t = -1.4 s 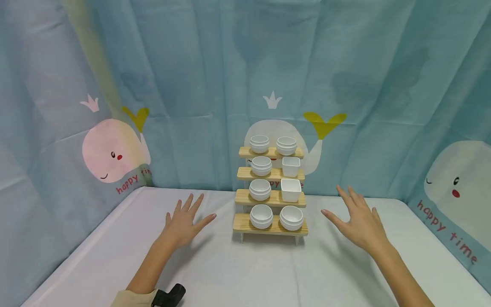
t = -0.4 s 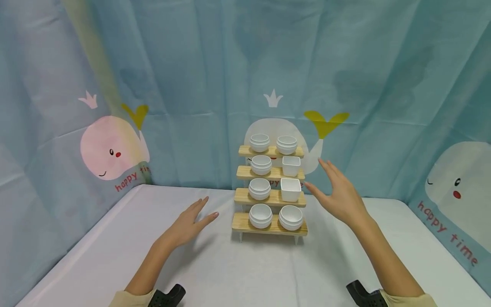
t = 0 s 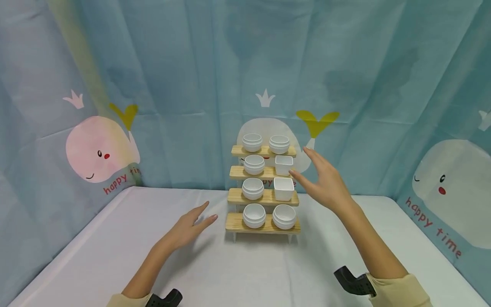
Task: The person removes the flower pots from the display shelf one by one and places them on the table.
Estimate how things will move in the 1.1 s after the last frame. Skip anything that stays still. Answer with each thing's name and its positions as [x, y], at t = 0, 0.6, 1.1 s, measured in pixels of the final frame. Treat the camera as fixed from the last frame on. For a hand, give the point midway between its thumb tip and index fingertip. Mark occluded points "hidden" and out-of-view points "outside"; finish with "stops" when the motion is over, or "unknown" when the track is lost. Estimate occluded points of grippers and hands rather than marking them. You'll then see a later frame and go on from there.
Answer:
left hand: [206, 210] [214, 218] [217, 222]
right hand: [294, 159] [278, 141] [268, 137]

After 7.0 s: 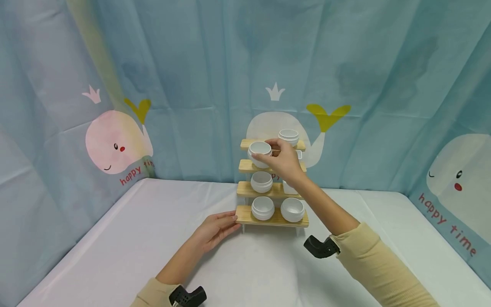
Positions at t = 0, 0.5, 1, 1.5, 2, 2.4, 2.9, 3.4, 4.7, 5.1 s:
round white flower pot: [260, 152] [260, 161] [262, 175] [267, 190] [268, 203] [266, 210] [261, 220] [258, 226] [252, 246] [251, 249]
right hand: [255, 149] [254, 158] [256, 171] [262, 188] [263, 202] [260, 210] [255, 220] [253, 225] [246, 246] [245, 249]

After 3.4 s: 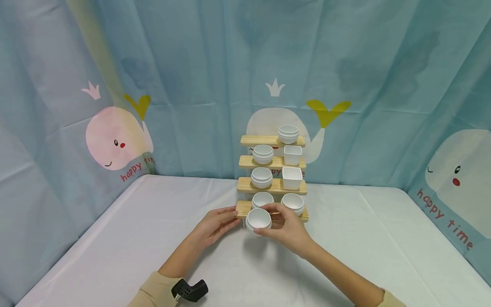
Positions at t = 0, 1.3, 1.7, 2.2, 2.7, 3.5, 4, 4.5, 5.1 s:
round white flower pot: [259, 222] [252, 241] stops
right hand: [253, 221] [246, 241] [245, 244] [245, 244] [245, 238] [249, 231] [251, 225] [260, 213] [271, 200]

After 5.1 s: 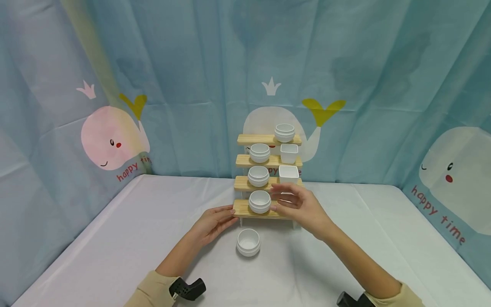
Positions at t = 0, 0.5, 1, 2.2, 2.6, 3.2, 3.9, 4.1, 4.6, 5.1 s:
right hand: [268, 198] [271, 190] [273, 179] [285, 156] [291, 149] [297, 138] [295, 131] [293, 130] [292, 128] [289, 127]

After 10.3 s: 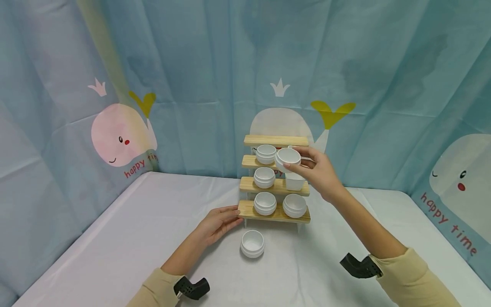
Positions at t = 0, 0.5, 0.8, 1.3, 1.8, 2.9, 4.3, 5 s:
round white flower pot: [288, 159] [289, 171] [290, 178] [290, 193] [289, 202] [287, 221] [281, 239] [280, 244]
right hand: [285, 157] [286, 170] [288, 178] [288, 193] [287, 202] [283, 221] [278, 240] [277, 247]

